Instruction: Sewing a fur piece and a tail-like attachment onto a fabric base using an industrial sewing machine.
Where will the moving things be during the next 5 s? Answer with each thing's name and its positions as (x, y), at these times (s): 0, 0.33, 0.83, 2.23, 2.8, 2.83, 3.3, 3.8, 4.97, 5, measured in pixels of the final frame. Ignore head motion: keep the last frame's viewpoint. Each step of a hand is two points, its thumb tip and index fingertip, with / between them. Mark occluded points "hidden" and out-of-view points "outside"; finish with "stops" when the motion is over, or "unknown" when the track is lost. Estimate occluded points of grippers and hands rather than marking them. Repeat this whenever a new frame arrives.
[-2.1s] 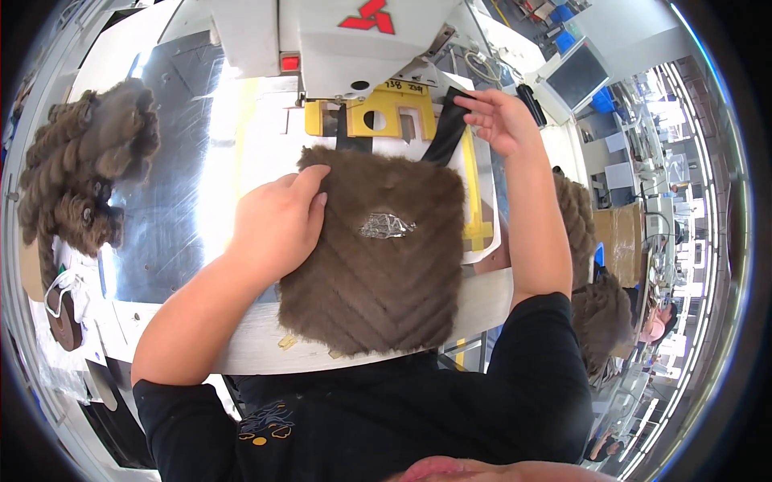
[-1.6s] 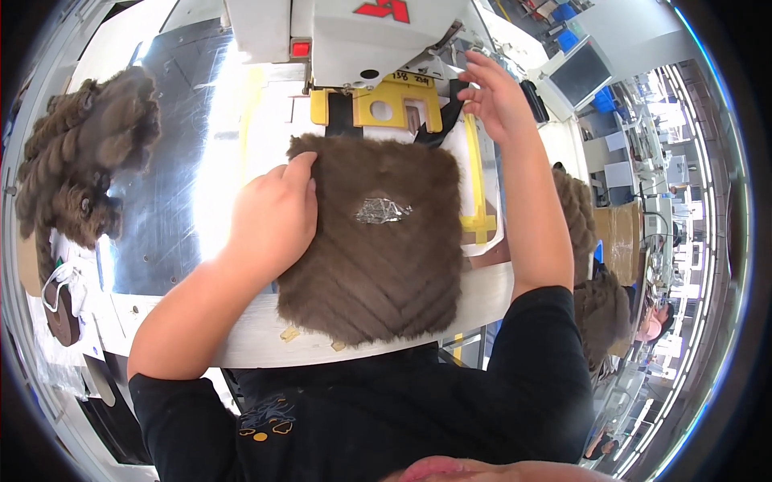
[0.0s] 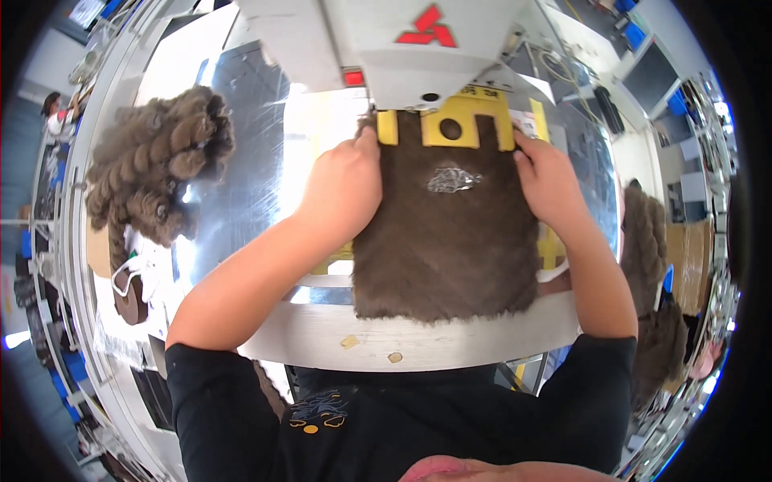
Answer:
square brown fur panel with silver emblem: (446, 219) (446, 215) (449, 222) (444, 224) (439, 219) (440, 218) (441, 213) (451, 189) (457, 235) (457, 235)
twisted brown fur strip: hidden hidden hidden hidden hidden hidden hidden (142, 155) (383, 141) (387, 140)
left hand: (371, 155)/(367, 138) (375, 147)/(369, 131) (375, 165)/(372, 149) (362, 142)/(352, 141) (361, 141)/(355, 130) (361, 142)/(354, 130) (140, 198)/(141, 178) (134, 155)/(137, 149) (232, 96)/(264, 56) (229, 104)/(262, 56)
right hand: (520, 154)/(515, 136) (526, 151)/(517, 122) (527, 165)/(521, 139) (519, 153)/(513, 140) (518, 150)/(513, 134) (518, 150)/(514, 134) (518, 146)/(516, 129) (520, 134)/(518, 115) (527, 205)/(517, 170) (528, 205)/(517, 172)

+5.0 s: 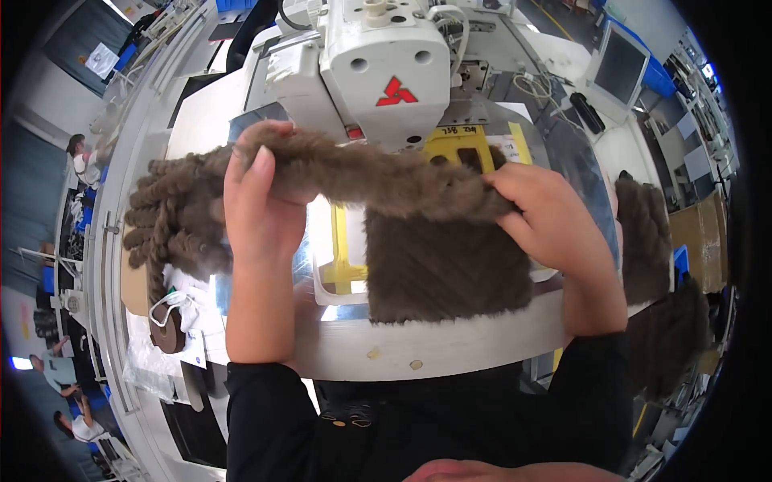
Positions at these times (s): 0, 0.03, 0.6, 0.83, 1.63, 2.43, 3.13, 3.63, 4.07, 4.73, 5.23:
twisted brown fur strip: (376, 178) (379, 177) (405, 231) (399, 228) (363, 254) (445, 295) (429, 265) (432, 264) (425, 266) stops
left hand: (268, 153)/(286, 124) (268, 159)/(285, 124) (349, 273)/(342, 219) (323, 243)/(327, 200) (295, 210)/(279, 157) (449, 255)/(454, 224) (400, 227)/(420, 193) (406, 215)/(417, 192) (403, 203)/(410, 183) (399, 198)/(405, 185) (398, 197)/(404, 183)
right hand: (505, 213)/(490, 185) (506, 213)/(491, 187) (502, 232)/(492, 219) (512, 235)/(504, 223) (446, 325)/(463, 296) (447, 234)/(456, 214) (412, 165)/(424, 158) (410, 167)/(416, 143) (409, 163)/(415, 136) (419, 160)/(426, 147) (418, 155)/(425, 147)

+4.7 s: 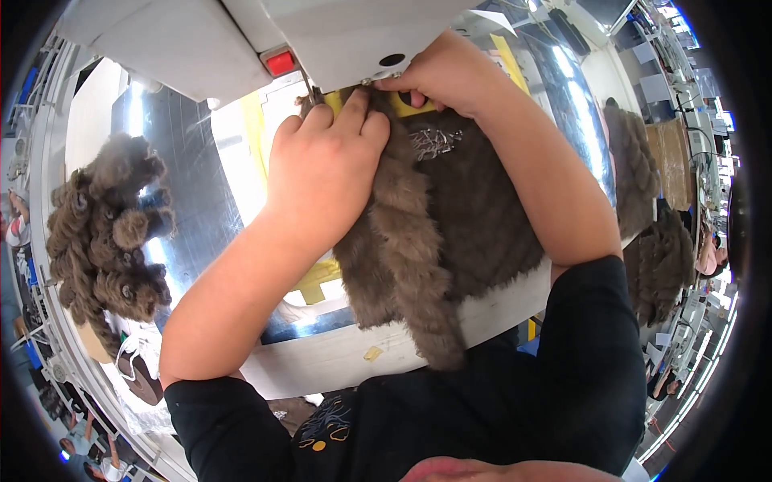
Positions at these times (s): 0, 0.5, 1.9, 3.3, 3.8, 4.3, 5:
twisted brown fur strip: (407, 229) (409, 228) (393, 231) (390, 227) (402, 227) (415, 225) (420, 219)
left hand: (358, 145)/(364, 126) (356, 143)/(361, 122) (345, 147)/(351, 125) (347, 148)/(354, 121) (357, 152)/(372, 116) (380, 181)/(398, 131) (380, 168)/(397, 124)
right hand: (378, 86)/(383, 68) (374, 80)/(380, 68) (405, 122)/(387, 118) (415, 113)/(389, 114) (413, 114)/(399, 114) (420, 105)/(392, 102) (424, 87)/(393, 90)

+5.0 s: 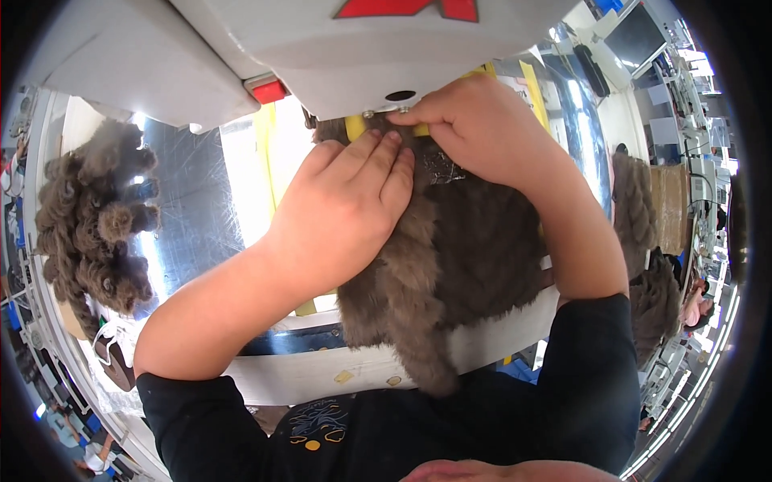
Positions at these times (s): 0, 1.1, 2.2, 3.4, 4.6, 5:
twisted brown fur strip: (411, 255) (374, 256) (378, 261) (375, 274) (249, 326) (207, 345)
left hand: (378, 198)/(402, 153) (336, 171)/(361, 126) (332, 172)/(353, 146) (334, 207)/(356, 177) (265, 383)/(247, 378) (207, 409)/(182, 390)
right hand: (437, 116)/(403, 113) (411, 86)/(380, 87) (415, 145)/(382, 136) (421, 172)/(410, 173) (368, 183)/(336, 174) (369, 183)/(342, 175)

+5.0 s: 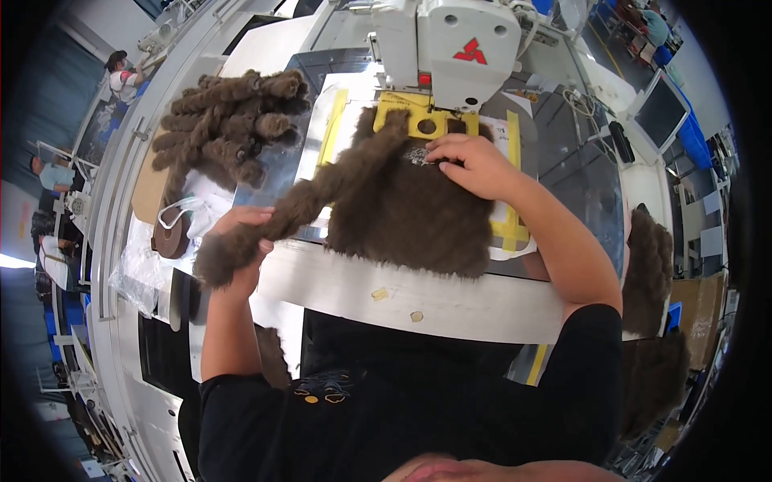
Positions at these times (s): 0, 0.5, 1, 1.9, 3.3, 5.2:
twisted brown fur strip: (316, 193) (298, 183) (346, 228) (379, 245) (384, 230) (419, 216)
left hand: (276, 238)/(266, 219) (218, 208)/(205, 197) (314, 331)/(289, 309) (386, 264)/(391, 235) (405, 303)/(416, 244) (440, 162)/(458, 143)
right hand: (445, 170)/(431, 161) (398, 245)/(386, 239) (365, 179)/(362, 203) (364, 325)/(379, 341) (391, 356)/(404, 370) (459, 141)/(466, 123)

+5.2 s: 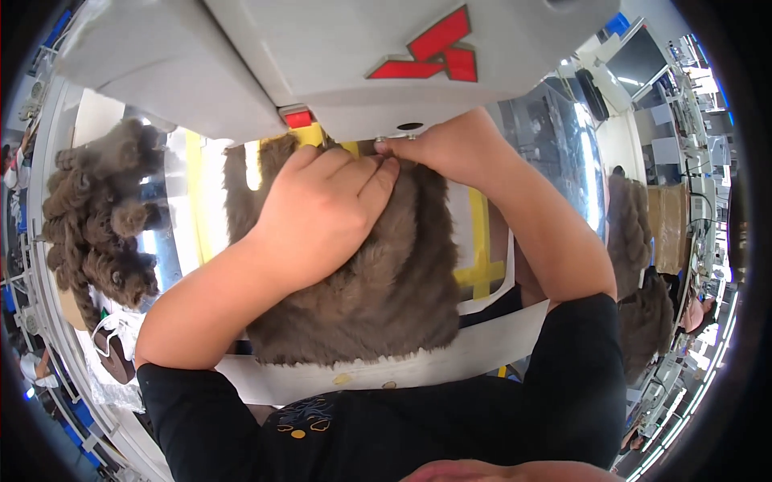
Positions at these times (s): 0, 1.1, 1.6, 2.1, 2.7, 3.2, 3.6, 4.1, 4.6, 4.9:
left hand: (363, 200)/(385, 162) (366, 176)/(373, 156) (365, 177)/(375, 154) (357, 178)/(370, 157) (361, 172)/(365, 156) (356, 177)/(366, 160) (353, 176)/(363, 161) (362, 176)/(369, 161) (358, 191)/(377, 156) (367, 214)/(387, 179)
right hand: (384, 147)/(387, 111) (393, 128)/(394, 98) (430, 166)/(398, 150) (422, 173)/(404, 154) (416, 182)/(399, 159) (415, 178)/(401, 159) (415, 173)/(402, 158) (420, 171)/(415, 167) (434, 160)/(401, 151) (443, 153)/(403, 142)

